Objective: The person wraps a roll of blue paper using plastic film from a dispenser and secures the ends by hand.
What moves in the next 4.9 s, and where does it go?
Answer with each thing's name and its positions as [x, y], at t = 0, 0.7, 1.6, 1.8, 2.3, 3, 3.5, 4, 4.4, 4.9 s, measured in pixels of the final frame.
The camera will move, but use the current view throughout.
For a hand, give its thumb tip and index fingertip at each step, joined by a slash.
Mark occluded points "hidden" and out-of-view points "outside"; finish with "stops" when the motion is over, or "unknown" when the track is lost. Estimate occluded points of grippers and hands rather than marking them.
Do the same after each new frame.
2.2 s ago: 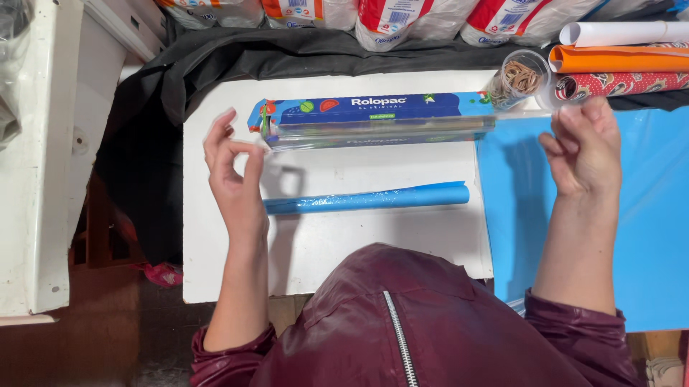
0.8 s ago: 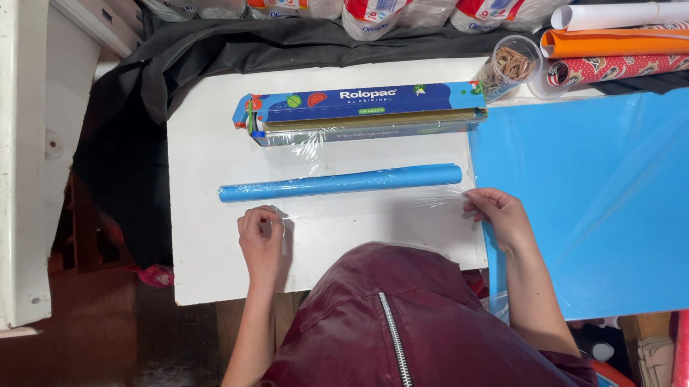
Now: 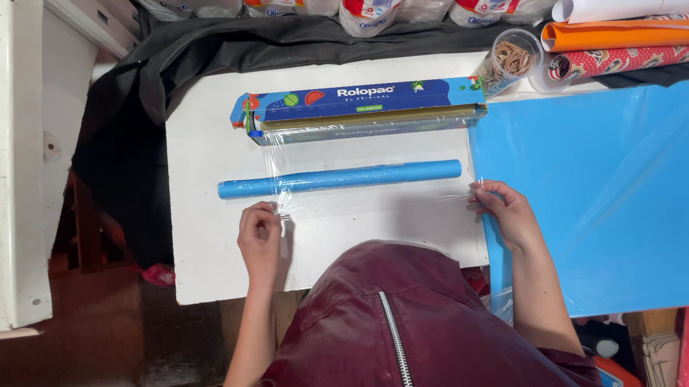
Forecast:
clear plastic film sheet: [374, 170] [368, 170] [362, 161] [361, 158] [367, 154] [366, 152] [369, 165] [369, 171] [373, 171] [374, 130]
left hand: [278, 219]/[277, 224] [271, 216]/[271, 221] [251, 193]/[250, 188] [256, 157]/[251, 155] [269, 143]/[265, 151] [285, 177]/[280, 180] [272, 188]/[274, 200] [275, 204]/[275, 209] [274, 201]/[273, 205] [247, 130]/[247, 141]
right hand: [478, 192]/[476, 192] [470, 190]/[467, 193] [471, 170]/[481, 161] [367, 141]/[371, 135] [258, 135]/[255, 124] [453, 159]/[474, 162] [466, 168]/[487, 169] [462, 182]/[483, 185] [474, 177]/[496, 186] [513, 99]/[533, 117]

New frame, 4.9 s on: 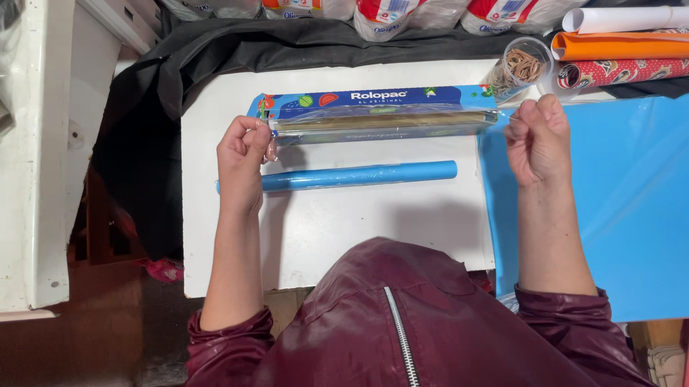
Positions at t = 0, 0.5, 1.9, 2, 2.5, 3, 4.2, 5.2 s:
blue paper roll: [337, 177] [337, 177] [337, 177] [337, 177] [337, 177] [337, 177] [337, 174] [334, 197]
clear plastic film sheet: [388, 129] [386, 170] [377, 175] [377, 176] [377, 175] [379, 175] [384, 172] [381, 193]
small blue slide cutter: [269, 131] [269, 131] [265, 139] [264, 140] hidden hidden [493, 125] [493, 125]
left hand: [264, 124]/[263, 135] [278, 192]/[276, 198] [289, 204]/[289, 208] [290, 205]/[290, 208] [291, 204]/[290, 209] [291, 204]/[292, 207] [342, 185]/[339, 167] [332, 205]/[344, 185]
right hand: [524, 103]/[543, 121] [508, 172]/[529, 184] [280, 140]/[274, 134] [275, 142]/[269, 136] [284, 138]/[281, 142] [389, 133]/[382, 135] [427, 177]/[428, 163] [442, 194]/[443, 176]

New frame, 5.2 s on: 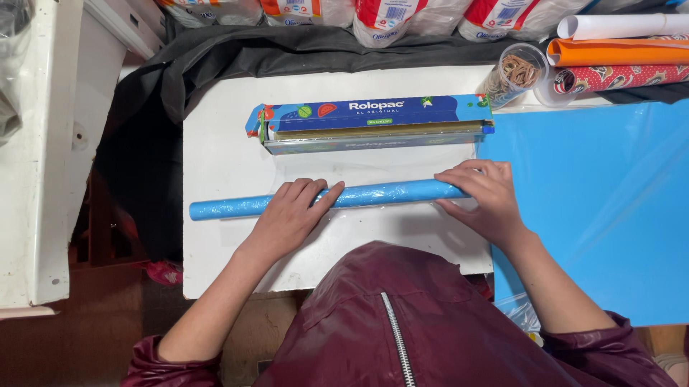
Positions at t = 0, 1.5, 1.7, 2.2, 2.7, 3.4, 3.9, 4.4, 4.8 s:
clear plastic film sheet: [377, 195] [378, 194] [381, 189] [388, 196] [389, 191] [394, 186] [387, 195] [385, 202] [383, 203]
left hand: [328, 206]/[340, 186] [330, 204]/[341, 198] [332, 200]/[349, 193] [350, 201]/[359, 184] [396, 238]/[394, 192] [392, 191]/[387, 186] [393, 199]/[387, 200] [391, 206]/[384, 195] [358, 219]/[358, 206]
right hand: [437, 196]/[437, 179] [467, 175]/[467, 175] [454, 190]/[476, 157] [450, 208]/[448, 212] [450, 191]/[435, 192] [431, 207]/[457, 193] [429, 195]/[441, 190] [431, 205]/[438, 200] [435, 203]/[441, 201]

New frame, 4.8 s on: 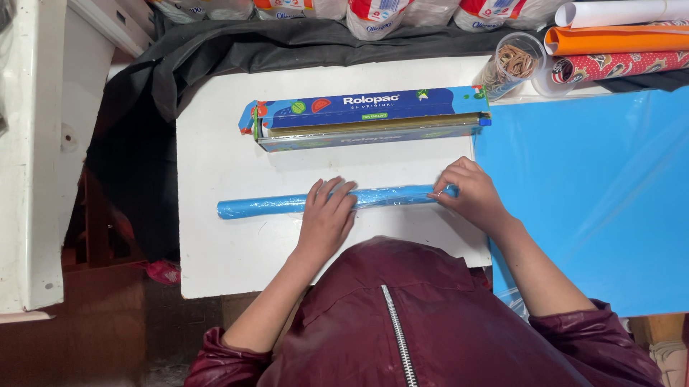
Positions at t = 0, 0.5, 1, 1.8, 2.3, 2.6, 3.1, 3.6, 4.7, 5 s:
clear plastic film sheet: [380, 198] [378, 203] [374, 198] [376, 197] [376, 192] [375, 190] [375, 191] [372, 190] [373, 188] [374, 183]
left hand: [355, 214]/[355, 201] [335, 207]/[331, 207] [325, 213]/[315, 207] [342, 208]/[338, 190] [350, 208]/[339, 202] [348, 199]/[334, 204] [341, 195]/[332, 191] [401, 201]/[410, 191] [390, 187]/[400, 174] [353, 205]/[359, 190]
right hand: [433, 196]/[439, 195] [429, 211]/[435, 208] [429, 202]/[437, 198] [430, 193]/[436, 189] [428, 188]/[434, 187] [427, 185]/[435, 185] [428, 182]/[435, 179] [426, 181]/[429, 176] [419, 176]/[417, 168] [408, 185]/[406, 172]

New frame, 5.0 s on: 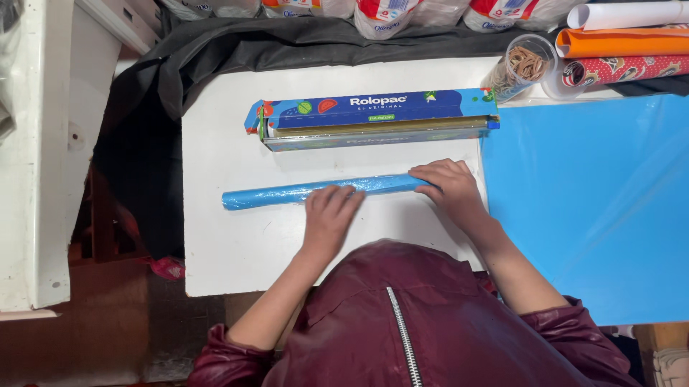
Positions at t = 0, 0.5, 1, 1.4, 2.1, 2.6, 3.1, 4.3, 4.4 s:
left hand: [357, 207]/[364, 192] [301, 192]/[293, 195] [350, 204]/[351, 180] [346, 196]/[351, 177] [344, 194]/[349, 174] [342, 190]/[347, 170] [341, 191]/[347, 170] [382, 197]/[395, 159] [402, 189]/[419, 156]
right hand: [414, 188]/[412, 174] [413, 191]/[413, 179] [415, 193]/[414, 180] [484, 170]/[477, 159] [468, 181]/[473, 175] [479, 173]/[469, 172] [470, 177]/[473, 170] [457, 165]/[458, 179] [456, 167]/[453, 179]

